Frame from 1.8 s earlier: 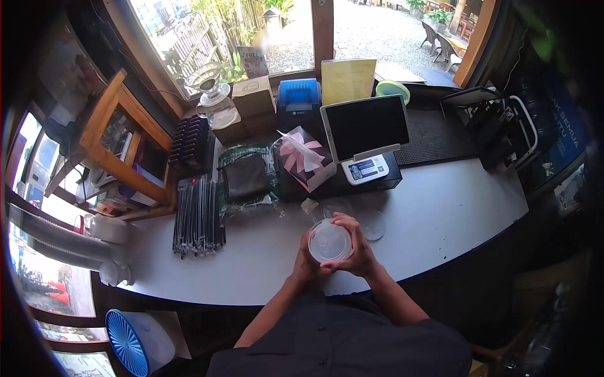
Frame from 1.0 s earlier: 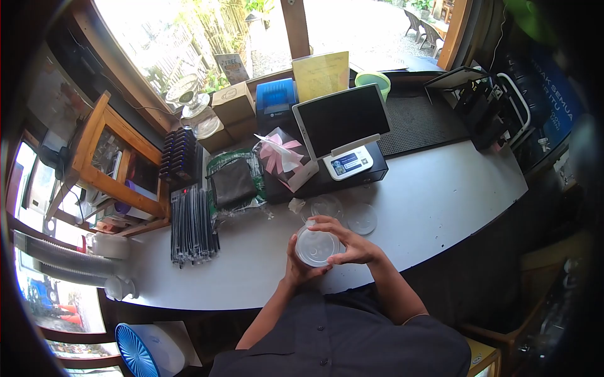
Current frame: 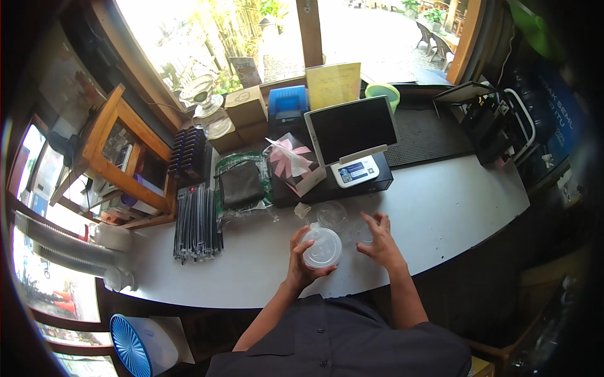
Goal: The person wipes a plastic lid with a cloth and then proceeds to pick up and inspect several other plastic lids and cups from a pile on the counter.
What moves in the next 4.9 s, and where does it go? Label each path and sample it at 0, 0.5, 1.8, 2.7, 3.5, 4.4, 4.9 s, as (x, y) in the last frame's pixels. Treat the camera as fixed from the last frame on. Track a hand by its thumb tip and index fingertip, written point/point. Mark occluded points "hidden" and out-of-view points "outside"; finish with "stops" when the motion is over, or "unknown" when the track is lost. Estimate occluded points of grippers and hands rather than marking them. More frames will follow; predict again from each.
stack of translucent plastic lids: (321, 248) (318, 247) (293, 257) (302, 250) (307, 251) stops
clear plastic lid: (361, 231) (324, 242) hidden hidden hidden hidden hidden
clear plastic lid: (330, 215) (330, 215) (330, 215) (330, 215) (344, 224) (311, 247) (308, 248)
left hand: (337, 268)/(312, 241) (337, 265)/(307, 239) (306, 274)/(281, 239) (314, 264)/(303, 236) (315, 262)/(306, 234) (317, 266)/(299, 231) (320, 266)/(297, 235)
right hand: (358, 245)/(363, 214) (319, 252)/(331, 218) (295, 259)/(299, 235) (315, 240)/(327, 219) (355, 224)/(357, 221) (314, 248)/(314, 232) (322, 269)/(316, 229)

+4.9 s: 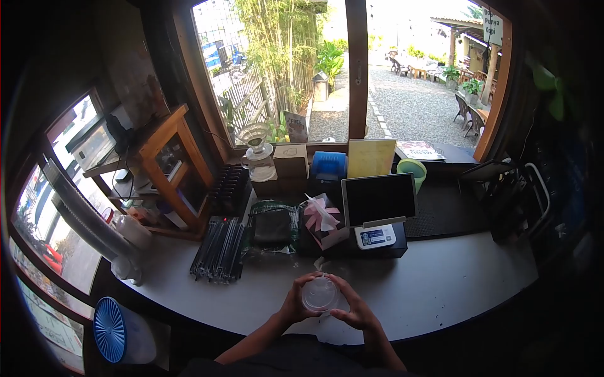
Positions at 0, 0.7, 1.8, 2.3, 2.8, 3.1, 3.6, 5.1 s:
clear plastic lid: (337, 270) (337, 270) (337, 270) (337, 270) (337, 270) (337, 270) (337, 273) (327, 281)
left hand: (326, 312)/(313, 279) (322, 317)/(307, 278) (310, 291)/(314, 277) (310, 290)/(319, 273) (308, 291)/(322, 277) (307, 290)/(318, 281) (315, 299)/(315, 294) (329, 305)/(306, 281)
right hand: (328, 311)/(331, 277) (322, 292)/(316, 273) (327, 284)/(319, 273) (330, 282)/(324, 270) (333, 282)/(325, 272) (332, 282)/(324, 273) (340, 278)/(335, 274) (333, 299)/(328, 283)

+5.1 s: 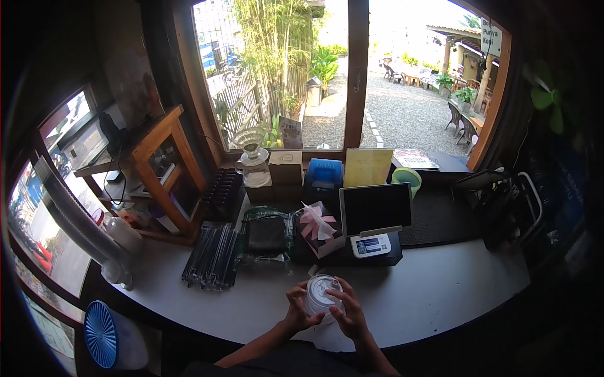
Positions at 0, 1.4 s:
right hand: (331, 308)/(326, 293) (318, 310)/(320, 298)

